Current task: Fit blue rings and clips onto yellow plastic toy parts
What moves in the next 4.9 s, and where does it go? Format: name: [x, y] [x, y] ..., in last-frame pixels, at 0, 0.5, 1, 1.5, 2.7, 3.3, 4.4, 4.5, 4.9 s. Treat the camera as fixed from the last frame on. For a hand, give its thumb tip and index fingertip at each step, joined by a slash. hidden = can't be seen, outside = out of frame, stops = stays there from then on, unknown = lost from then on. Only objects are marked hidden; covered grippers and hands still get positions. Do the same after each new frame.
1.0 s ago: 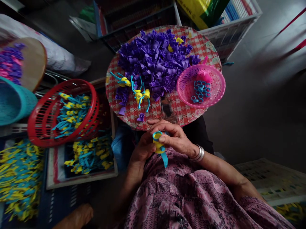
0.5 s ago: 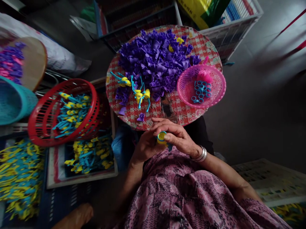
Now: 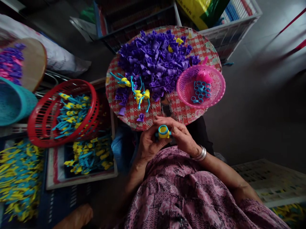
yellow toy figure with blue legs and blue ring: [164, 132] [162, 128] [159, 132] [160, 129] [156, 126] [156, 129] [157, 133] [157, 133] [158, 137]
left hand: [171, 138]/[168, 129] [165, 130]/[162, 124] [166, 137]/[163, 132] [167, 133]/[162, 125] [162, 130]/[156, 124] [164, 133]/[159, 125] [163, 140]/[160, 131] [164, 141]/[161, 132] [161, 141]/[161, 129]
right hand: [170, 130]/[157, 124] [157, 130]/[160, 125] [157, 133]/[155, 131] [159, 131]/[157, 123] [153, 130]/[154, 123] [154, 129]/[152, 126] [155, 136]/[152, 133] [156, 136]/[152, 133] [156, 137]/[152, 136]

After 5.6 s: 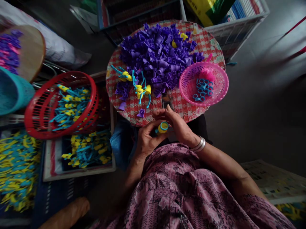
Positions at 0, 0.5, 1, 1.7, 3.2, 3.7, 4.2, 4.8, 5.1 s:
yellow toy figure with blue legs and blue ring: [162, 128] [164, 132] [162, 127] [167, 129] [167, 127] [169, 130] [168, 128] [170, 132] [172, 134]
left hand: [170, 133]/[165, 123] [171, 134]/[168, 125] [170, 131]/[165, 125] [171, 131]/[170, 122] [173, 132]/[170, 124] [173, 132]/[171, 124] [172, 128]/[173, 126] [173, 129]/[175, 126] [179, 135]/[177, 129]
right hand: [164, 105]/[153, 117] [161, 116]/[157, 117] [173, 109]/[169, 115] [165, 109]/[162, 115] [170, 107]/[167, 116] [165, 107]/[164, 116] [173, 99]/[169, 108] [160, 103]/[159, 113] [157, 112]/[159, 122]

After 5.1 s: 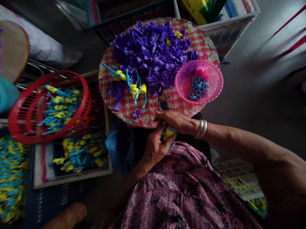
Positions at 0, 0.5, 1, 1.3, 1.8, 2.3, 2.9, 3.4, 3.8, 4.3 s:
yellow toy figure with blue legs and blue ring: [169, 133] [169, 136] [163, 130] [160, 134] [161, 133] stops
left hand: [176, 134]/[174, 127] [176, 136]/[174, 131] [171, 130]/[165, 124] [171, 132]/[166, 135] [169, 138]/[163, 138] [167, 136]/[166, 127] [171, 137]/[168, 129] [170, 134]/[166, 126] [170, 135]/[166, 128] [166, 136]/[164, 127]
right hand: [153, 111]/[156, 122] [153, 111]/[155, 121] [162, 123]/[165, 119] [158, 125]/[162, 123] [154, 129]/[153, 128] [168, 114]/[162, 114] [163, 129]/[158, 129] [161, 127]/[159, 125] [160, 129]/[158, 126] [169, 118]/[160, 122]

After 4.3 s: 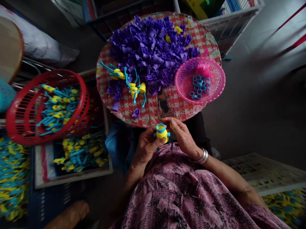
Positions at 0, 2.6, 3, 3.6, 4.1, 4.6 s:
yellow toy figure with blue legs and blue ring: [162, 133] [161, 110] [144, 115] [147, 125] [149, 122] [157, 120]
right hand: [169, 120]/[160, 123] [158, 100]/[160, 107] [156, 127]/[150, 111] [163, 127]/[160, 122] [169, 125]/[165, 121] [154, 123]/[154, 114]

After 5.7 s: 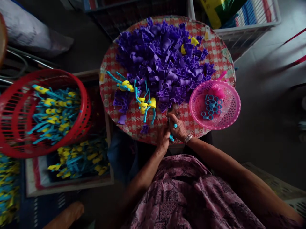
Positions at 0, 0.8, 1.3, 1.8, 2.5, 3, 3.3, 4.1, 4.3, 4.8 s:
yellow toy figure with blue legs and blue ring: [172, 132] [179, 171] [182, 171] [171, 128] [172, 126] [132, 147] [86, 168] [103, 173] [127, 166] hidden
left hand: [172, 127]/[171, 128] [183, 182]/[164, 161] [184, 180]/[170, 167] [174, 129]/[170, 125] [173, 124]/[170, 123] [135, 149]/[134, 141] [93, 167]/[76, 164] [109, 174]/[94, 168] [132, 168]/[123, 158] [98, 150]/[105, 148]
right hand: [170, 122]/[166, 116] [180, 193]/[173, 145] [187, 195]/[178, 151] [168, 118]/[165, 114] [169, 116]/[166, 111] [165, 148]/[161, 134] [175, 131]/[173, 126] stops

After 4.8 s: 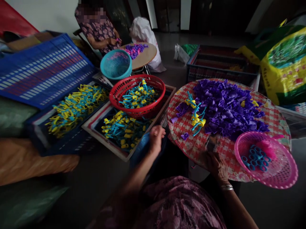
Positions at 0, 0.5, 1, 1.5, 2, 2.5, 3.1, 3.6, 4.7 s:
yellow toy figure with blue legs: [196, 120] [196, 120] [196, 120] [198, 121] [205, 135] [211, 152] [205, 157] [199, 153] [202, 159]
left hand: [162, 125]/[161, 127] [189, 146]/[189, 144] [194, 120]/[200, 120] [199, 120]/[204, 118] [212, 142]/[205, 132] [215, 154]/[209, 146] [208, 154]/[203, 152] [199, 147]/[202, 150] [209, 162]/[202, 154]
right hand: [209, 157]/[207, 152] [210, 157]/[209, 153] [210, 158]/[209, 153] [209, 157]/[209, 152] [209, 154]/[208, 151] [208, 154]/[206, 151] [257, 161]/[252, 159] [253, 150]/[252, 153] [218, 162]/[221, 155]

